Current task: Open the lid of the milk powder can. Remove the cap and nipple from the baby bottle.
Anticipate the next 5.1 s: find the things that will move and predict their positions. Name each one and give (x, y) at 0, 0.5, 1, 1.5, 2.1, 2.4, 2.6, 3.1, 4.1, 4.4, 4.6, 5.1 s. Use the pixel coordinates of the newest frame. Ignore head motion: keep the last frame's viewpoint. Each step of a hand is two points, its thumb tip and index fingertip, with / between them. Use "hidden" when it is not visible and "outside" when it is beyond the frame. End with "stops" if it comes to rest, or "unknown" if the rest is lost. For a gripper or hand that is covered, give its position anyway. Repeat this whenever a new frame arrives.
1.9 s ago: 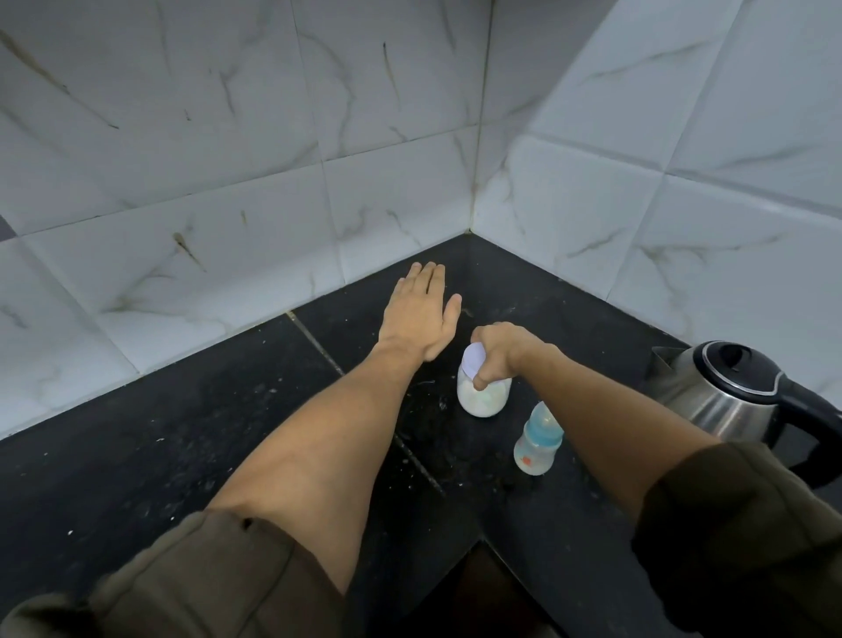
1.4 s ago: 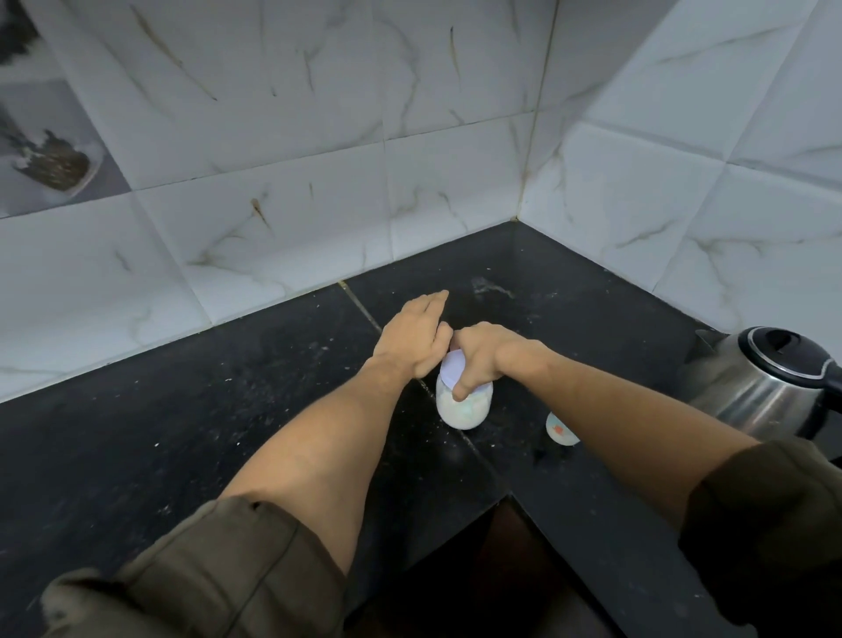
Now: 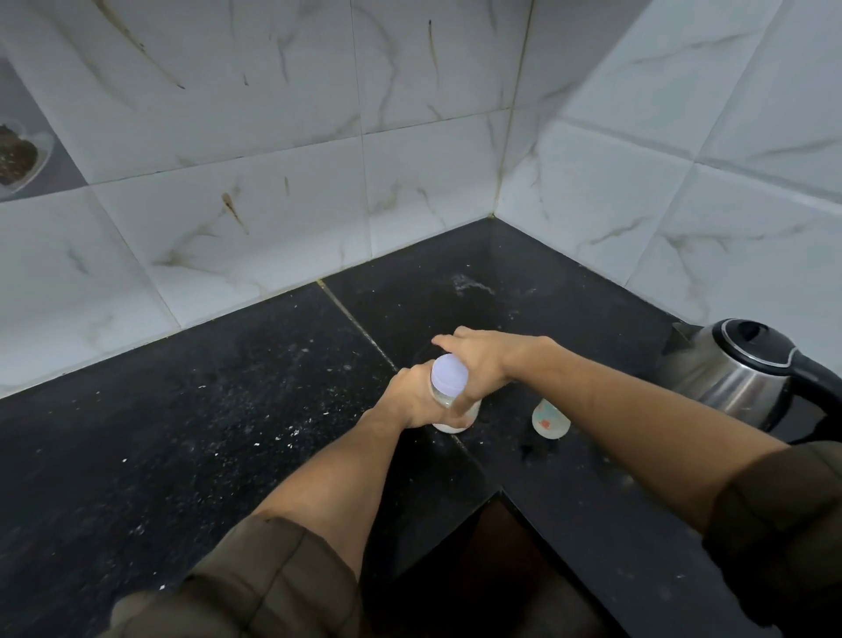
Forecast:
glass jar of milk powder: (455, 412) (456, 395) stops
lavender jar lid: (450, 375) (464, 314) (457, 340) (457, 352) (473, 361) stops
baby bottle: (550, 420) (550, 420) (550, 420) (550, 420) (550, 420) (550, 420) (561, 419) (565, 419) (572, 409) (572, 418) (572, 419) (572, 410)
clear bottle cap: (567, 383) (567, 383) (567, 383) (567, 383) (567, 383) (570, 382) (581, 377) (590, 374) (636, 477) (634, 499) (639, 501) (643, 501)
bottle nipple with blue ring: (562, 400) (562, 400) (562, 400) (562, 400) (562, 400) (562, 400) (574, 395) (577, 392) (585, 375) (587, 385) (588, 384) (591, 373)
left hand: (473, 421)/(453, 381) (472, 429)/(454, 371) (420, 343)/(405, 332) (441, 306)/(437, 301) (543, 338)/(559, 307) (553, 397)/(556, 380) (587, 424)/(565, 389) (601, 410)/(582, 390) (606, 398)/(580, 373) (607, 409)/(583, 385) (605, 410)/(582, 383) (612, 411)/(581, 367)
right hand: (459, 413)/(437, 345) (450, 333)/(460, 294) (456, 359)/(471, 342) (475, 354)/(481, 338) (571, 379)/(561, 351) (568, 397)/(567, 377) (577, 386)/(583, 378) (585, 390)/(585, 374) (648, 495)/(635, 463) (642, 517)/(633, 481) (621, 492)/(628, 450) (571, 382)/(598, 379)

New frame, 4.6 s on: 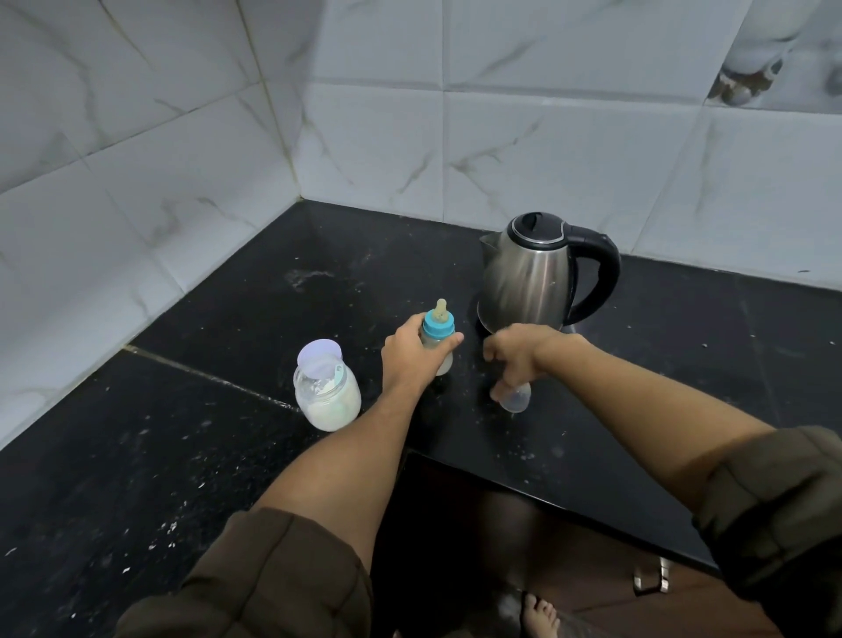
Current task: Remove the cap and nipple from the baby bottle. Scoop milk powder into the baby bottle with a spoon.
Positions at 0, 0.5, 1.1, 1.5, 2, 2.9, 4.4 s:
baby bottle: (441, 357) (436, 350) (430, 343) (420, 338) (421, 340) (423, 348) (418, 375)
bottle nipple with blue ring: (438, 321) (434, 311) (427, 311) (419, 303) (417, 303) (423, 277) (465, 364)
left hand: (459, 336)/(434, 322) (463, 335)/(427, 308) (451, 339)/(432, 326) (440, 330)/(418, 317) (441, 332)/(418, 320) (444, 358)/(420, 337) (320, 241)/(313, 234)
right hand: (500, 395)/(493, 358) (422, 327)/(444, 313) (439, 325)/(422, 308) (409, 313)/(432, 296) (410, 320)/(426, 298) (432, 296)/(418, 267) (375, 308)/(370, 293)

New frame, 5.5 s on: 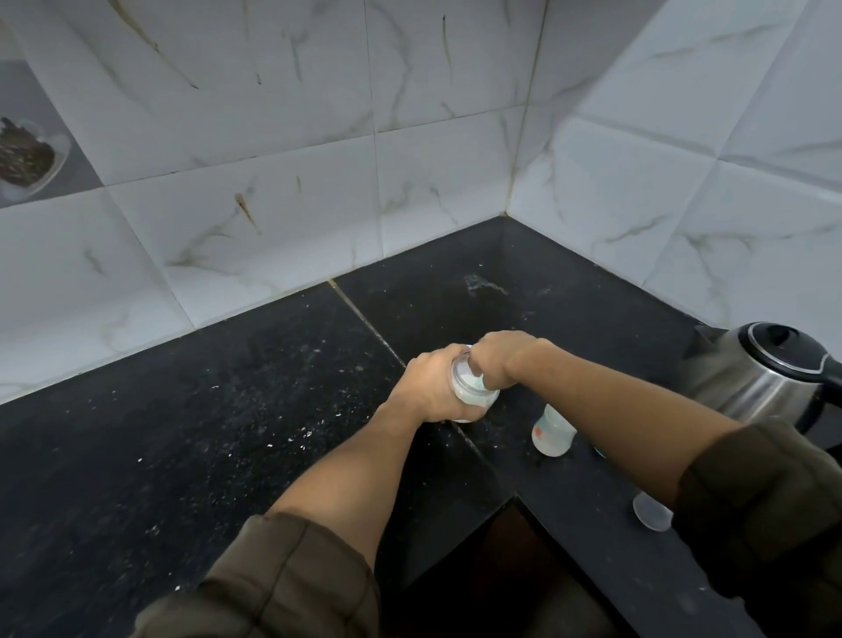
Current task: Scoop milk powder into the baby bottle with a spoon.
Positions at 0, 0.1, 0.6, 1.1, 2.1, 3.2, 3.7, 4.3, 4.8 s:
glass jar of milk powder: (471, 388) (475, 377) (484, 357) (495, 354) (487, 353) (476, 394) stops
baby bottle: (553, 433) (553, 433) (553, 433) (553, 433) (553, 433) (553, 433) (559, 427) (569, 415) (582, 399)
small measuring scoop: hidden hidden (485, 350) (496, 348) (498, 350) (570, 354) (609, 381) (605, 382) (611, 375)
left hand: (481, 411)/(473, 360) (486, 404)/(477, 355) (495, 383)/(486, 338) (505, 380)/(496, 338) (503, 379)/(485, 335) (566, 402)/(510, 299) (596, 451)/(550, 379) (589, 425)/(566, 393) (605, 410)/(581, 378)
right hand: (488, 377)/(482, 372) (491, 368)/(490, 366) (499, 348)/(498, 335) (511, 351)/(512, 349) (515, 351)/(519, 350) (594, 360)/(592, 358) (632, 386)/(631, 388) (629, 388)/(632, 395) (640, 391)/(646, 392)

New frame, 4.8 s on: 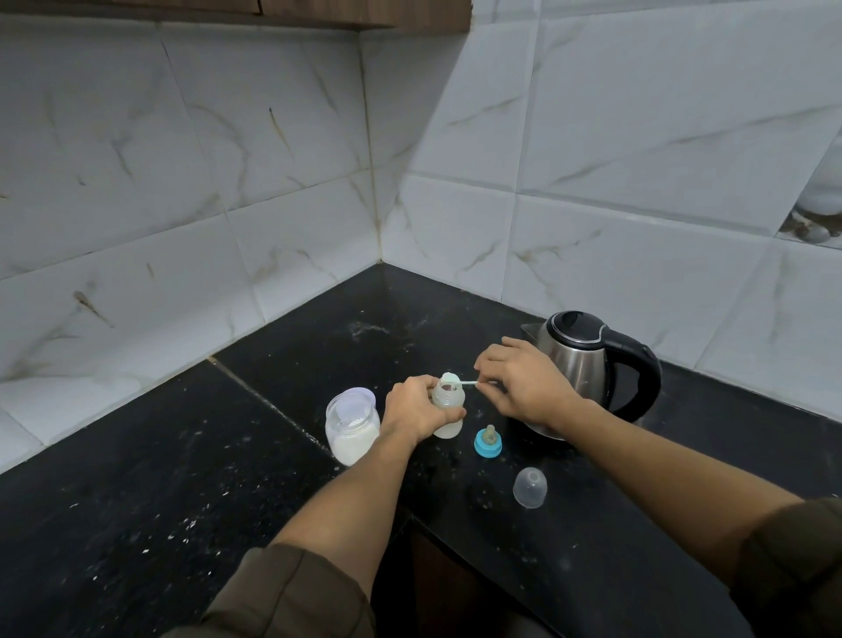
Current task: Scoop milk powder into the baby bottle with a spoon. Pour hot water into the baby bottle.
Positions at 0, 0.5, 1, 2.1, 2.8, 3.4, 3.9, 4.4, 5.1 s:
baby bottle: (449, 409) (456, 407) (450, 421) (445, 435) stops
small measuring scoop: (460, 381) (468, 378) (467, 378) (373, 371) (345, 418) hidden hidden hidden hidden
left hand: (465, 413)/(445, 391) (472, 411)/(451, 387) (466, 431)/(447, 407) (326, 283)/(323, 288) (310, 331)/(295, 329) (334, 318)/(320, 313) (474, 309)/(463, 296) (545, 325)/(529, 315) (492, 343)/(474, 326)
right hand: (485, 389)/(489, 389) (491, 382)/(496, 384) (492, 382)/(492, 386) (391, 367)/(392, 371) (355, 406)/(359, 399) (357, 376)/(361, 381) (491, 315)/(488, 325) (604, 327)/(630, 327) (594, 329)/(631, 369)

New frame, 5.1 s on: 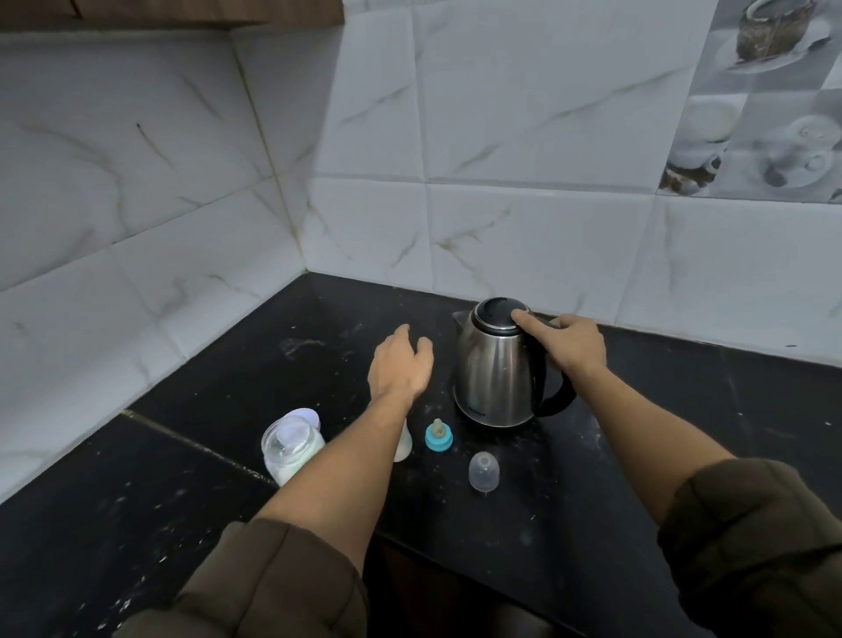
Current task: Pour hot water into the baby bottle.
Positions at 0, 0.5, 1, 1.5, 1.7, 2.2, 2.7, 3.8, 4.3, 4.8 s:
baby bottle: (403, 443) (403, 443) (393, 431) (388, 395) stops
steel electric kettle: (499, 366) (486, 357) (459, 365) (455, 356) (458, 356) (457, 359) (458, 356) (463, 360) stops
left hand: (421, 338)/(403, 323) (424, 378)/(381, 359) (404, 438)/(381, 408) (400, 400)/(378, 383) stops
right hand: (513, 307)/(552, 339) (497, 287)/(525, 318) (460, 284)/(486, 310) (434, 280)/(468, 295) (426, 281)/(464, 293) (415, 287)/(448, 298) (414, 284)/(446, 295) (419, 287)/(452, 299) stops

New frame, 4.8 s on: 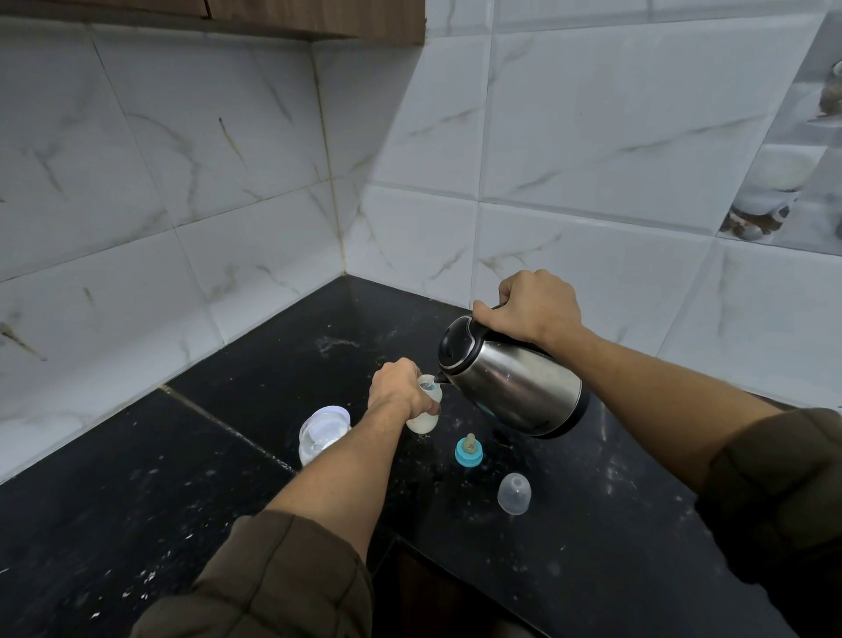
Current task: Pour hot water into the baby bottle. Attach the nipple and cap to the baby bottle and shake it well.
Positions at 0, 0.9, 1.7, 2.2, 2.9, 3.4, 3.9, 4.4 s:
baby bottle: (424, 404) (422, 404) (425, 406) (430, 401) (447, 394) (462, 393) (456, 393) (439, 389)
steel electric kettle: (514, 378) (512, 379) (515, 378) (517, 379) (534, 381) (543, 386) stops
left hand: (439, 410)/(421, 389) (438, 410)/(420, 389) (440, 409)/(422, 388) (443, 404)/(424, 385) (461, 395)/(438, 379) (475, 395)/(453, 378) (469, 396)/(447, 378) (453, 392)/(429, 375)
right hand: (478, 303)/(509, 317) (479, 304)/(509, 318) (479, 303)/(511, 317) (495, 301)/(526, 320) (560, 317)/(579, 343) (581, 327)/(603, 352) (590, 333)/(603, 355) (490, 309)/(486, 310)

